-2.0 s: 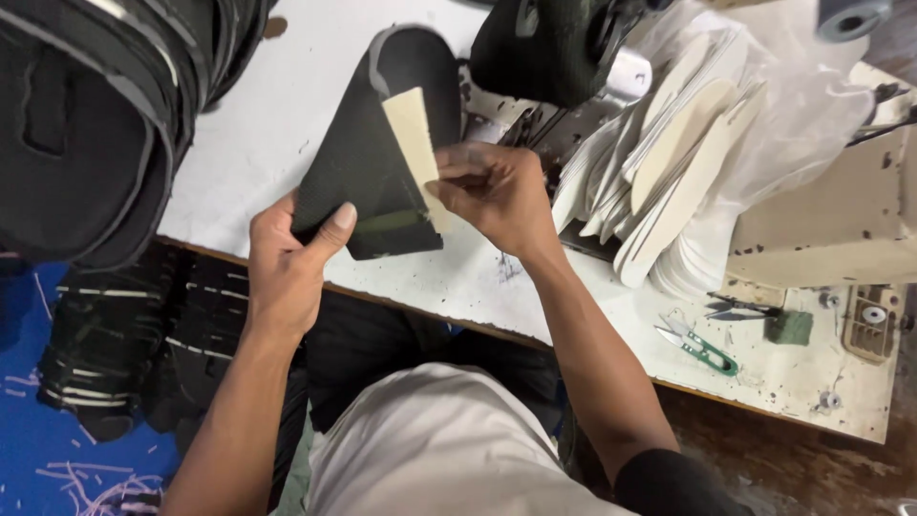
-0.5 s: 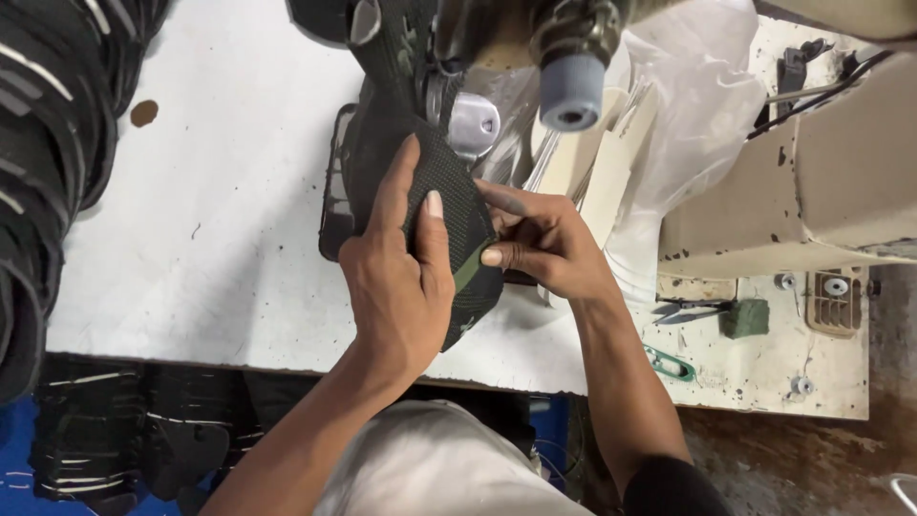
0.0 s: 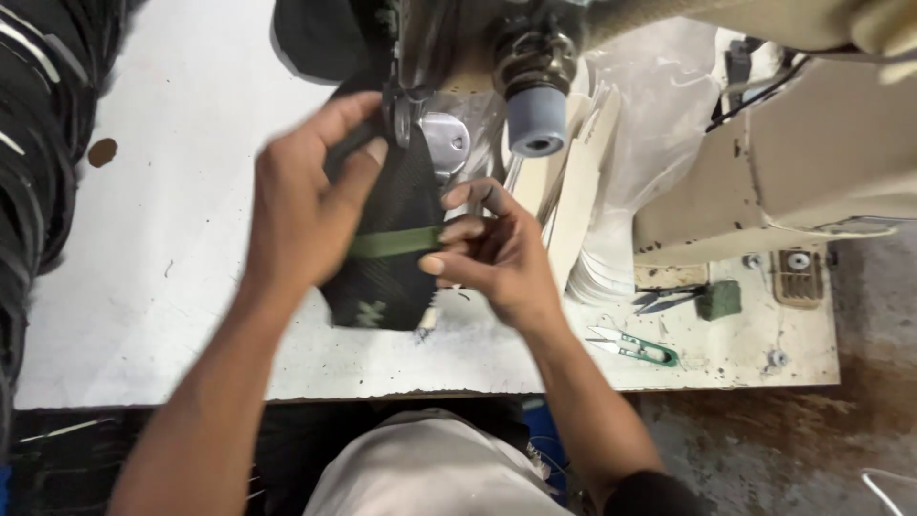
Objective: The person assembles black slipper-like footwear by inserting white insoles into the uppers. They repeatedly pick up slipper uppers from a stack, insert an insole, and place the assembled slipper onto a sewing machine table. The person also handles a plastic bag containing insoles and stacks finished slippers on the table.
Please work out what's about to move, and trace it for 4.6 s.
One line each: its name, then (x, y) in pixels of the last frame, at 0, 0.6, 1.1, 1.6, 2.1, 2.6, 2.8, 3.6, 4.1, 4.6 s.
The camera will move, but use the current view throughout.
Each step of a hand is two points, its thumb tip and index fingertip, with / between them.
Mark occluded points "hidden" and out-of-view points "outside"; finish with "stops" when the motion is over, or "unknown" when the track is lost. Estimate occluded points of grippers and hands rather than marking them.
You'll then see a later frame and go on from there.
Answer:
black shoe upper with green strap: (387, 222) (363, 152) (391, 94) (402, 101) (237, 75) stops
black shoe upper with green strap: hidden hidden hidden hidden outside outside outside (238, 228) (214, 204) (224, 256)
cream half-round insert: hidden hidden hidden hidden (598, 219) (629, 202) (608, 197) (632, 167) (448, 271) (236, 257)
left hand: (382, 148)/(371, 90) (357, 156)/(360, 93) (386, 48)/(385, 16) (392, 44)/(358, 26) outside outside outside (182, 353)/(168, 351) (208, 264)/(181, 250) (156, 307)/(150, 290)
right hand: (431, 262)/(452, 202) (416, 219)/(452, 194) (892, 288)/outside (631, 241)/(656, 221) (590, 232)/(612, 199) (629, 220)/(639, 212) (609, 218)/(620, 213) (616, 196)/(633, 190) (457, 293)/(462, 268) (262, 289)/(252, 268)

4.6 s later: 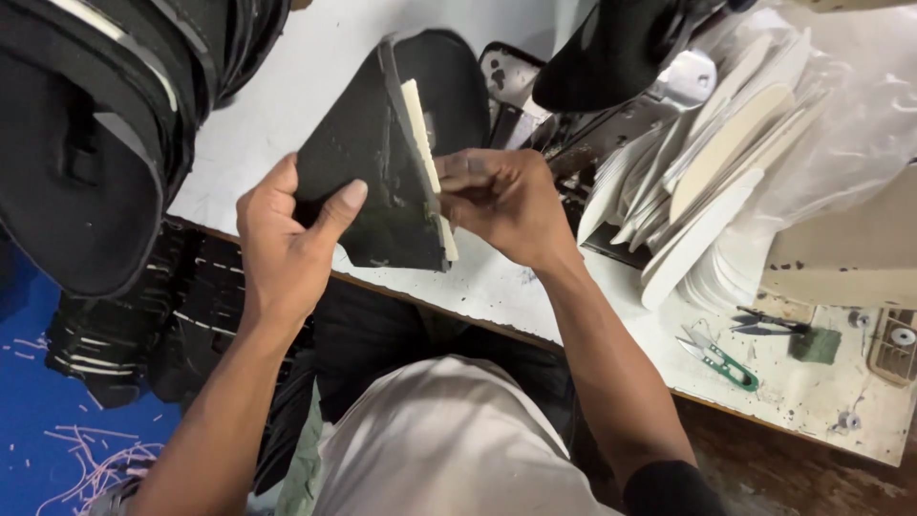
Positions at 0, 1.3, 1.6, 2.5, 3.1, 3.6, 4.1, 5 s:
black shoe upper with green strap: (394, 158) (618, 166) (613, 93) (670, 39) (640, 58) (616, 43) stops
black shoe upper with green strap: hidden hidden hidden hidden hidden (92, 153) (79, 191) (360, 112)
white half-round insert: hidden hidden hidden hidden hidden (705, 247) (799, 276) (561, 223)
left hand: (368, 184)/(357, 166) (668, 78)/(674, 21) (624, 151)/(656, 51) (688, 18)/outside outside (0, 59)/outside outside (374, 171)/(358, 126)
right hand: (441, 199)/(437, 176) (655, 223)/(679, 166) (656, 141)/(699, 137) unknown

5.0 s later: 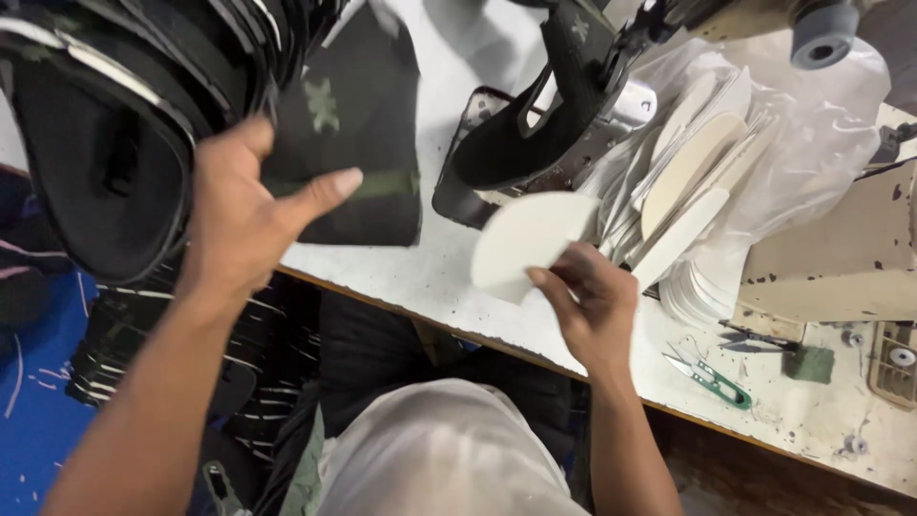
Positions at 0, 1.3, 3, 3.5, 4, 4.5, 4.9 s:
black shoe upper with green strap: (351, 143) (566, 203) (612, 98) (589, 95) (563, 91) stops
black shoe upper with green strap: hidden hidden hidden hidden (133, 207) (162, 247) (365, 144)
white half-round insert: (681, 238) (681, 238) (681, 238) (681, 238) (751, 230) (704, 252) (695, 251)
left hand: (360, 189)/(348, 153) (606, 190)/(601, 130) (640, 71)/(632, 25) unknown
right hand: (536, 269)/(547, 255) (605, 266)/(624, 192) outside (637, 276)/(702, 262) (679, 285)/(736, 267) (700, 287)/(703, 275) (682, 290)/(696, 285)

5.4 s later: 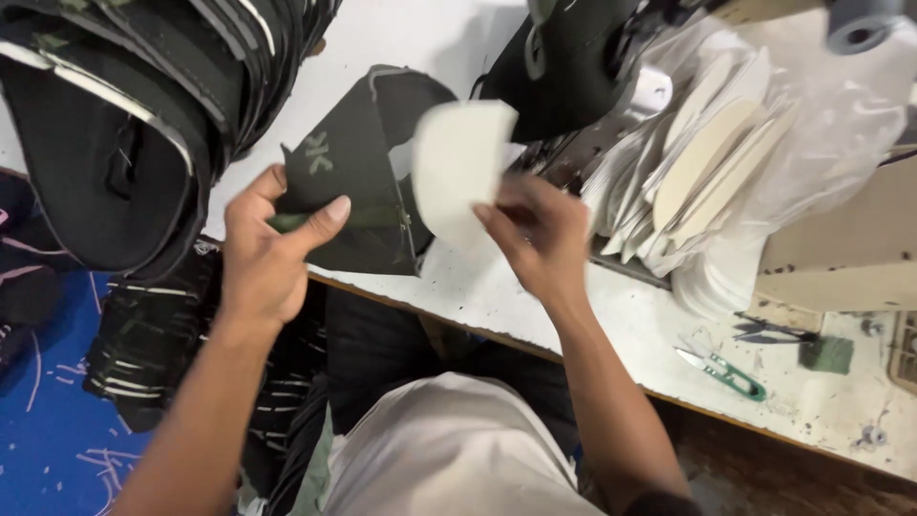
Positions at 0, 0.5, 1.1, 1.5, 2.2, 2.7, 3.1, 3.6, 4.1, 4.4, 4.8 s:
black shoe upper with green strap: (358, 175) (363, 172) (524, 210) (540, 209) (532, 124) (559, 80) (555, 85) (577, 55) (568, 69) stops
black shoe upper with white edge: hidden hidden hidden hidden hidden hidden hidden hidden (82, 181) (84, 199) (63, 244)
white half-round insert: (461, 172) (374, 136) hidden hidden hidden hidden hidden hidden hidden hidden hidden
left hand: (349, 210)/(332, 183) (354, 216)/(323, 196) (578, 180)/(580, 125) (608, 147)/(608, 101) (577, 145)/(613, 58) (619, 53)/outside (620, 43)/outside (591, 60)/outside outside outside (10, 135)/(19, 133)
right hand: (480, 212)/(489, 203) (408, 236)/(400, 218) (576, 256)/(600, 188) (617, 239)/(631, 170) (627, 154)/(662, 139) outside outside (705, 203)/(740, 193) (688, 208)/(721, 179) (696, 198)/(711, 166) (713, 190)/(735, 198)

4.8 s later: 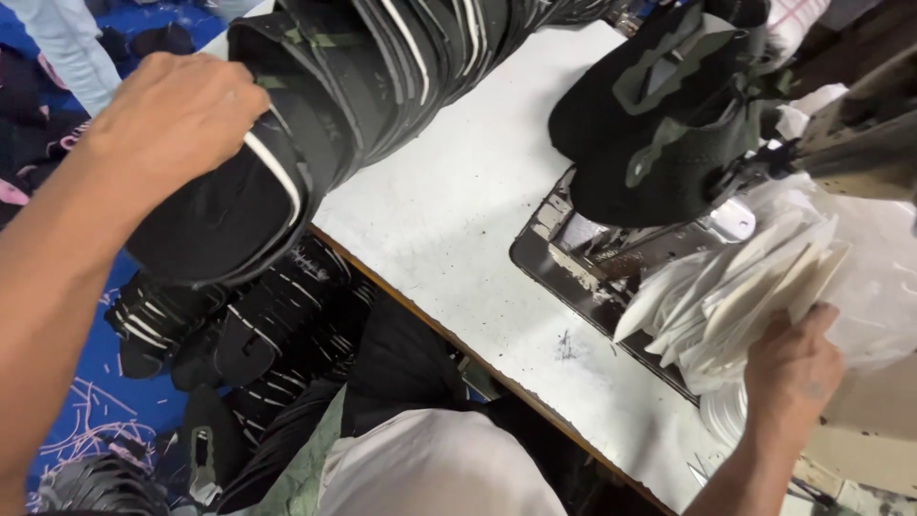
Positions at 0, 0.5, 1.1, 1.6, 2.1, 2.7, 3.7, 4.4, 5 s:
black shoe upper with white edge: (222, 201) (221, 218) (254, 170) (282, 167) (472, 241) (487, 200) (517, 246) (662, 289) (698, 210)
cream half-round insert: (810, 284) (813, 320) (877, 367) (886, 354) (867, 396) (616, 260) (554, 243) hidden hidden
left hand: (228, 108)/(232, 108) (224, 100)/(233, 92) (223, 74)/(234, 66) (190, 92)/(182, 63) (512, 334)/(524, 313) (474, 238)/(466, 210) (528, 234)/(517, 174) (730, 244)/(758, 186) (706, 209)/(754, 139)
right hand: (782, 315)/(803, 329) (792, 335)/(804, 348) (856, 368)/(853, 376) (859, 366)/(861, 375) (842, 419)/(856, 410) (614, 296)/(621, 291) (529, 297)/(572, 230) (696, 345)/(732, 302) (725, 269)/(766, 279)

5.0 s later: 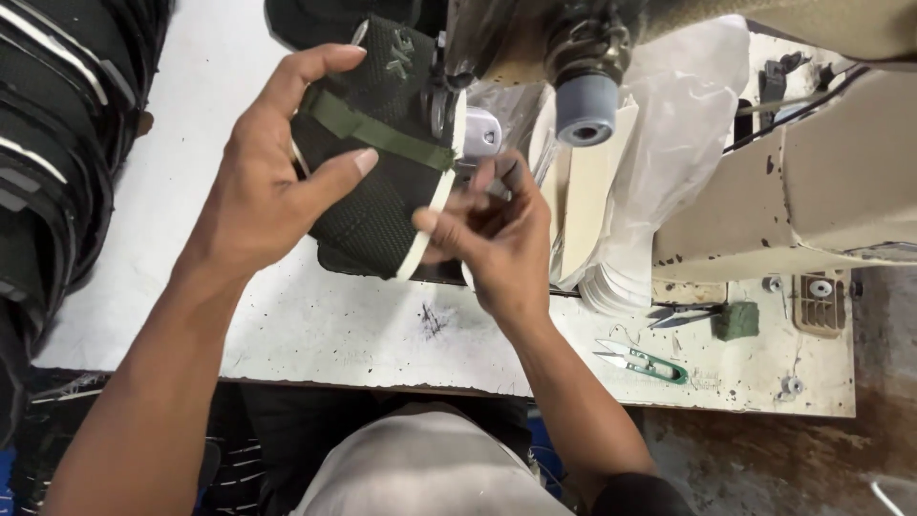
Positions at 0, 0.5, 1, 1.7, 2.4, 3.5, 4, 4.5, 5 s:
black shoe upper with white edge: (380, 155) (400, 125) (410, 129) (387, 146) stops
black shoe upper with green strap: outside outside outside outside outside (190, 252) (157, 295) (210, 291) (400, 222)
cream half-round insert: hidden hidden hidden (591, 170) (592, 158) (530, 274) (235, 259) (264, 277) hidden
left hand: (371, 158)/(357, 61) (387, 70)/(360, 6) (400, 43)/(379, 25) outside outside (240, 291)/(239, 280) (179, 350)/(173, 322) (197, 314)/(120, 279) (410, 193)/(399, 137)
right hand: (425, 208)/(474, 192) (725, 217)/(792, 227) unknown

